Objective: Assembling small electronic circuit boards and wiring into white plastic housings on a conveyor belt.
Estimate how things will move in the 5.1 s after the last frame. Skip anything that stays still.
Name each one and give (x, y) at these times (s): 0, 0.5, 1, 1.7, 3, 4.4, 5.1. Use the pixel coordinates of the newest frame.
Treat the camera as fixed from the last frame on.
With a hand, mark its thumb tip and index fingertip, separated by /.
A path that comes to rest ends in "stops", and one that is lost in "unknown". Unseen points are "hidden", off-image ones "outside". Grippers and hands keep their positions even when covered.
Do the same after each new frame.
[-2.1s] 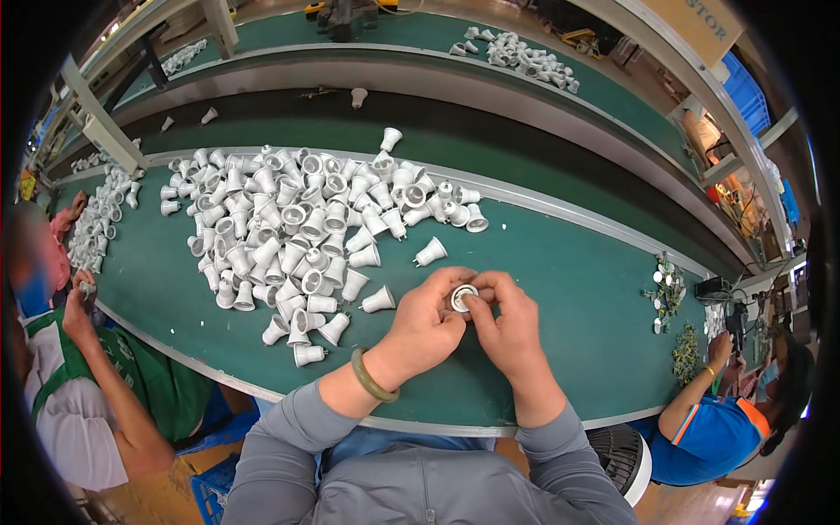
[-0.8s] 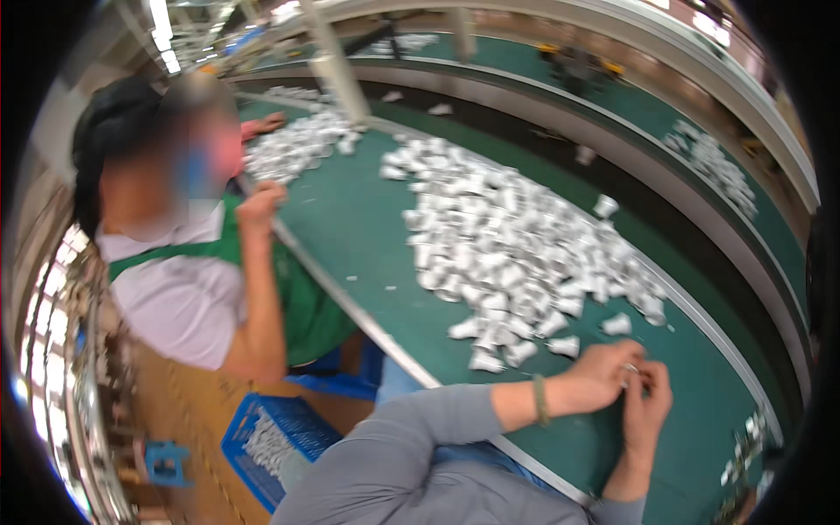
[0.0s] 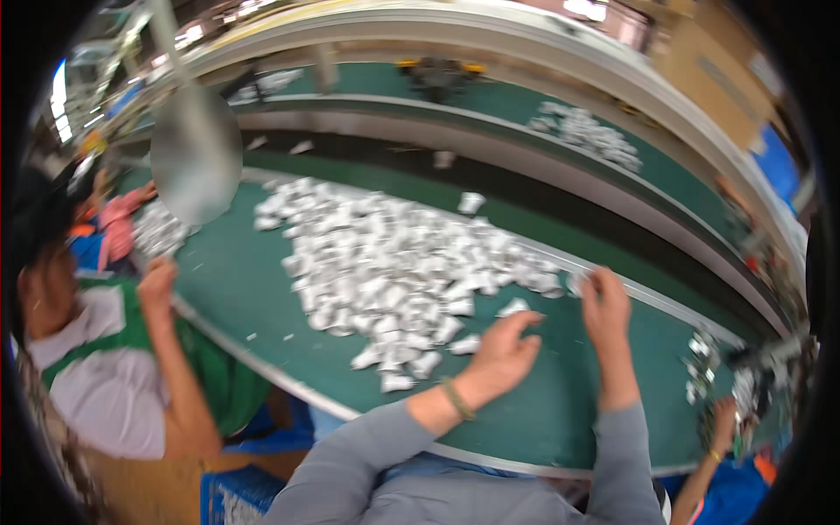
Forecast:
white plastic lamp housing with circuit board: (577, 283) (583, 242) stops
left hand: (534, 341)/(538, 319) (540, 368)/(548, 354) (531, 359)/(538, 349) (551, 364)/(556, 355) (521, 372)/(532, 363) (527, 370)/(539, 362) (522, 364)/(530, 360)
right hand: (584, 285)/(588, 279) (577, 246)/(584, 241) (586, 247)/(596, 238) (572, 323)/(571, 320) (539, 331)/(540, 328) (534, 330)/(536, 328) (551, 319)/(551, 315)

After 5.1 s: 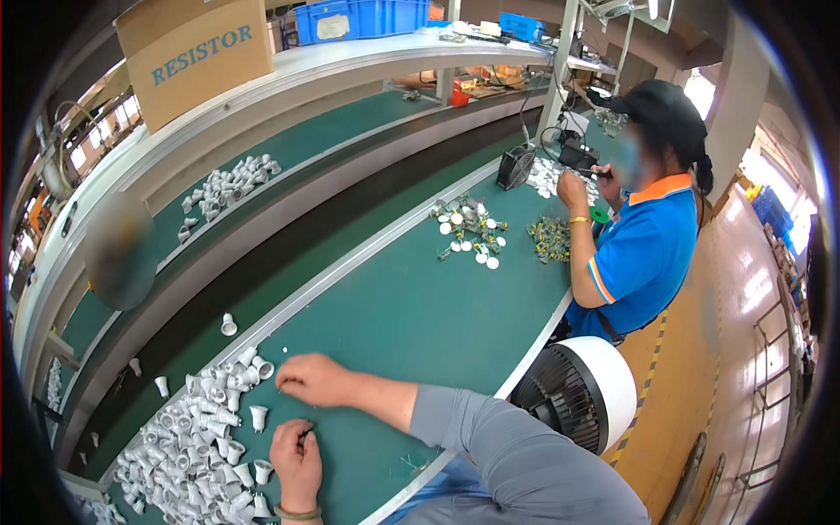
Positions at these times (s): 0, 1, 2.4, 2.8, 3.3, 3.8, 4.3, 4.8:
left hand: (308, 438)/(308, 429) (340, 510)/(339, 502) (374, 511)/(368, 498) (381, 518)/(378, 504) (384, 518)/(381, 506) (382, 514)/(378, 501) (369, 513)/(365, 505) (384, 517)/(382, 495)
right hand: (285, 387)/(283, 384) (299, 335)/(291, 321) (405, 438)/(391, 407) (406, 434)/(391, 405) (404, 432)/(391, 403) (400, 428)/(389, 400) (391, 431)/(380, 405) (400, 434)/(387, 405)

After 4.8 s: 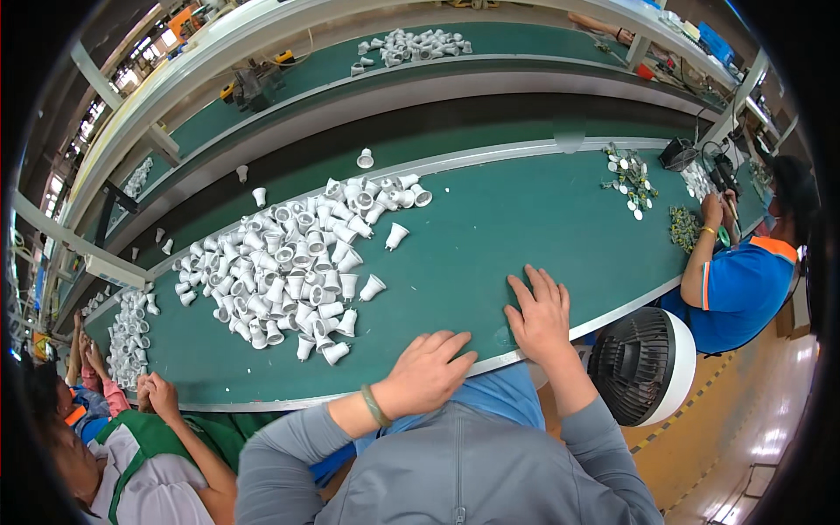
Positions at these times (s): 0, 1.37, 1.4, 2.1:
left hand: (457, 380)/(472, 356) (399, 429)/(420, 402) (401, 428)/(424, 400) (413, 414)/(434, 386)
right hand: (511, 310)/(516, 278) (527, 322)/(531, 289) (528, 321)/(533, 289) (524, 313)/(527, 283)

